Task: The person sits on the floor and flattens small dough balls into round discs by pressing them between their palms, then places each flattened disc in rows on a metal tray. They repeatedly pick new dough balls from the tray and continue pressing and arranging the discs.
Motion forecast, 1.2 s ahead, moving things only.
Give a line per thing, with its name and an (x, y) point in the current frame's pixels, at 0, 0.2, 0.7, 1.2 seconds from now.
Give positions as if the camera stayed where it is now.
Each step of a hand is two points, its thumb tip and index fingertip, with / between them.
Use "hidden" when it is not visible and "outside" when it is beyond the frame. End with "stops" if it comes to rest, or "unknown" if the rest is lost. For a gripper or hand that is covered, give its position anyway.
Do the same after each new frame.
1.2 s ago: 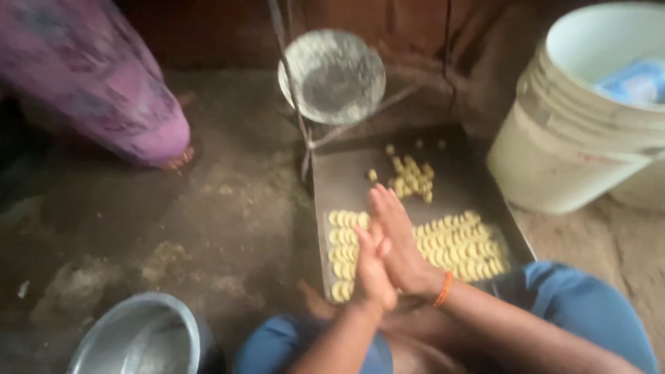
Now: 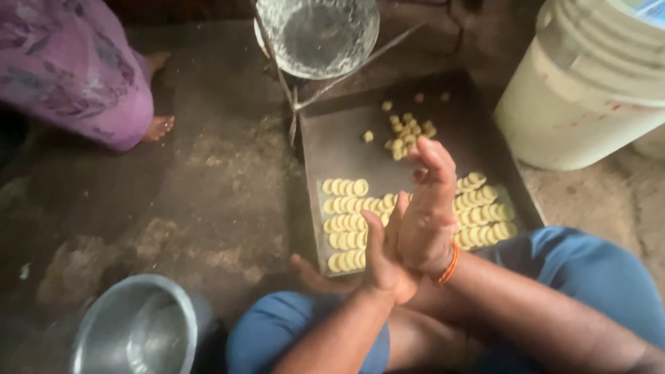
small yellow dough piece: hidden (375, 221) (374, 242) (395, 288)
left hand: (367, 211)/(413, 191) (346, 189)/(378, 166) (349, 184)/(385, 185) (381, 197)/(421, 199)
right hand: (461, 217)/(423, 146) (391, 204)/(374, 179) (383, 232)/(368, 213) (471, 317)/(379, 252)

